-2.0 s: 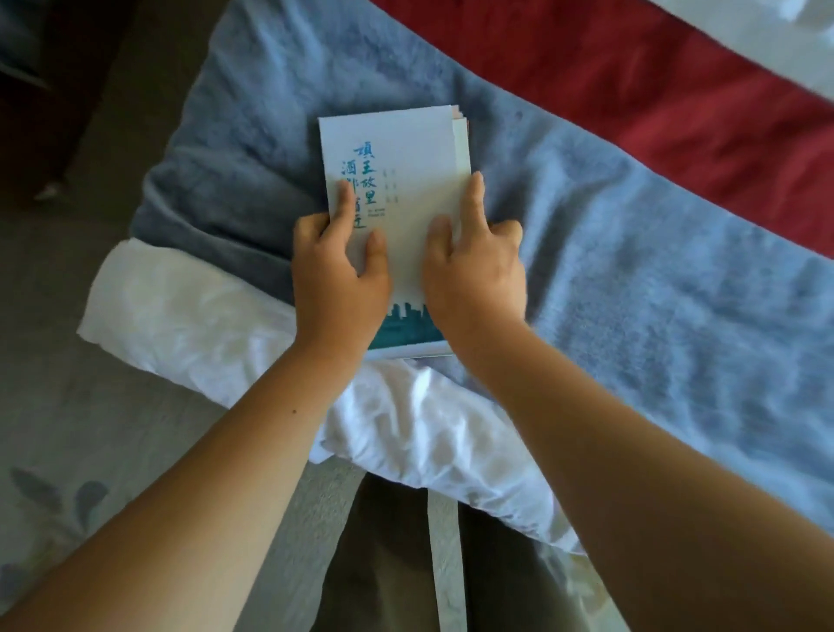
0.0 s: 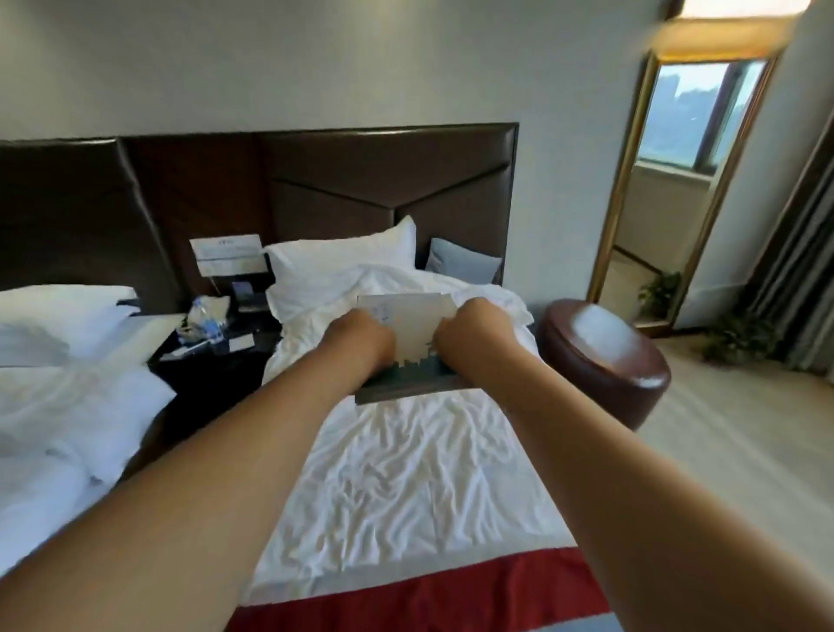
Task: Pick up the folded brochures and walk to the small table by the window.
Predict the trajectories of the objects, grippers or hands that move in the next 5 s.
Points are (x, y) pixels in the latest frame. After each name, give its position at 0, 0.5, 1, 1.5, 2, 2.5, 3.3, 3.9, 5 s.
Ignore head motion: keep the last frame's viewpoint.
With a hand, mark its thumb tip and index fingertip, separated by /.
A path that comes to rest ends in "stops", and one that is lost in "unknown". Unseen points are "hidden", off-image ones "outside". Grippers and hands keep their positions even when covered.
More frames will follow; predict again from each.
white booklet with blue calligraphy: (410, 341) (496, 64) outside hidden hidden hidden hidden outside outside
right hand: (449, 328)/(447, 334) (576, 42)/(564, 59) outside unknown

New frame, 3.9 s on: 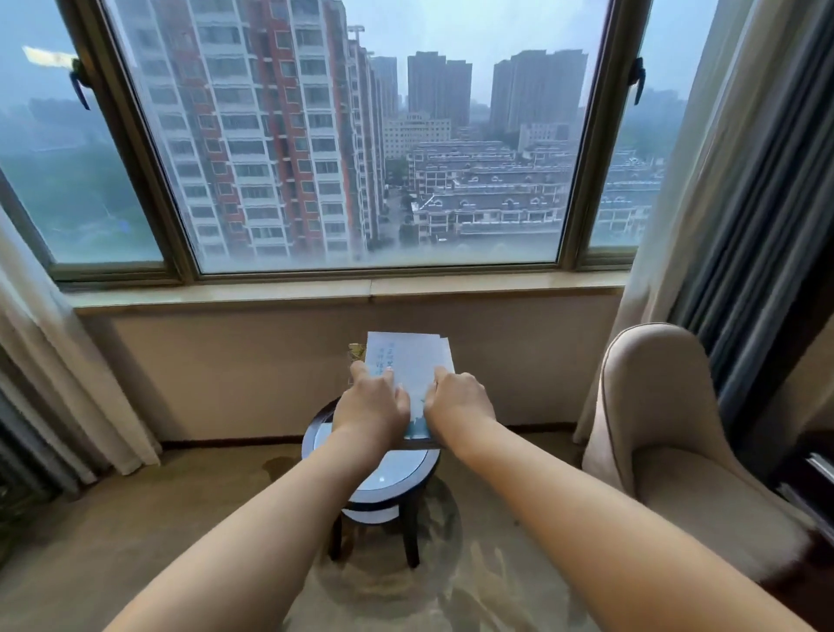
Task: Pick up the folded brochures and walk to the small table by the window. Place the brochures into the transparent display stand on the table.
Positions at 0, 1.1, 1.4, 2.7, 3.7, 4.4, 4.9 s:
white booklet with blue calligraphy: (410, 382) (377, 341) (373, 347) (372, 454) (374, 462) (371, 436) (365, 348)
stack of colorful folded brochures: hidden hidden hidden (378, 418) (373, 450) stops
left hand: (399, 386)/(391, 381) (363, 345)/(363, 331) (366, 339)/(356, 324) (353, 461)/(359, 433) (361, 452)/(355, 439) (358, 430)/(356, 421) (350, 337)/(355, 326)
right hand: (437, 384)/(437, 384) (383, 332)/(390, 327) (385, 356)/(378, 340) (387, 462)/(385, 439) (389, 458)/(386, 457) (387, 411)/(381, 411) (378, 339)/(370, 333)

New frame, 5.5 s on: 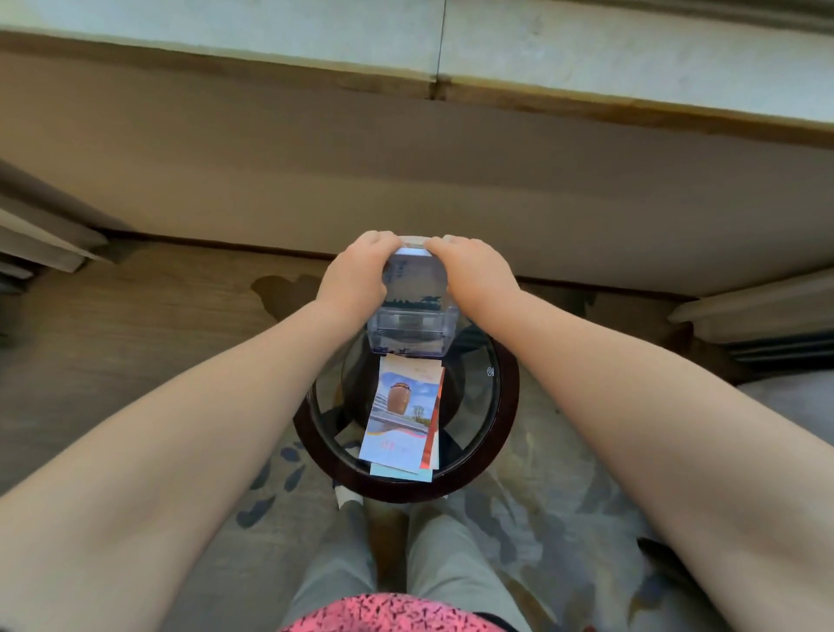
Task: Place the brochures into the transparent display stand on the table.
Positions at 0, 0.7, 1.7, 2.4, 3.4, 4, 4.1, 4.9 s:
white booklet with blue calligraphy: (414, 278) (412, 296) (410, 273) stops
stack of colorful folded brochures: (404, 417) (404, 417) (413, 409) (406, 416) (415, 402) (430, 318) (428, 319) (421, 326)
left hand: (379, 276)/(399, 250) (385, 302)/(394, 260) (402, 421)/(382, 393) (416, 409)/(371, 380) (393, 390)/(405, 379) (407, 306)/(416, 287) (401, 312)/(411, 292) (406, 344)/(408, 288)
right hand: (448, 275)/(429, 254) (441, 297)/(423, 255) (421, 426)/(438, 407) (424, 428)/(420, 404) (441, 402)/(426, 381) (442, 317)/(429, 295) (435, 320)/(425, 298) (432, 342)/(429, 282)

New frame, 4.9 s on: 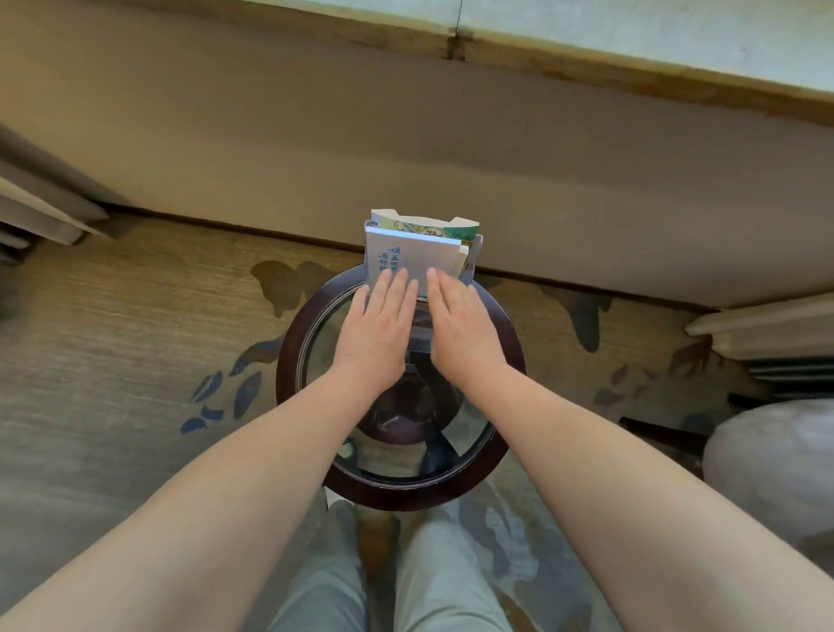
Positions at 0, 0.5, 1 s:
left hand: (403, 339)/(409, 276) (400, 338)/(405, 268) (346, 430)/(349, 366)
right hand: (433, 338)/(433, 270) (435, 342)/(435, 271) (462, 461)/(471, 417)

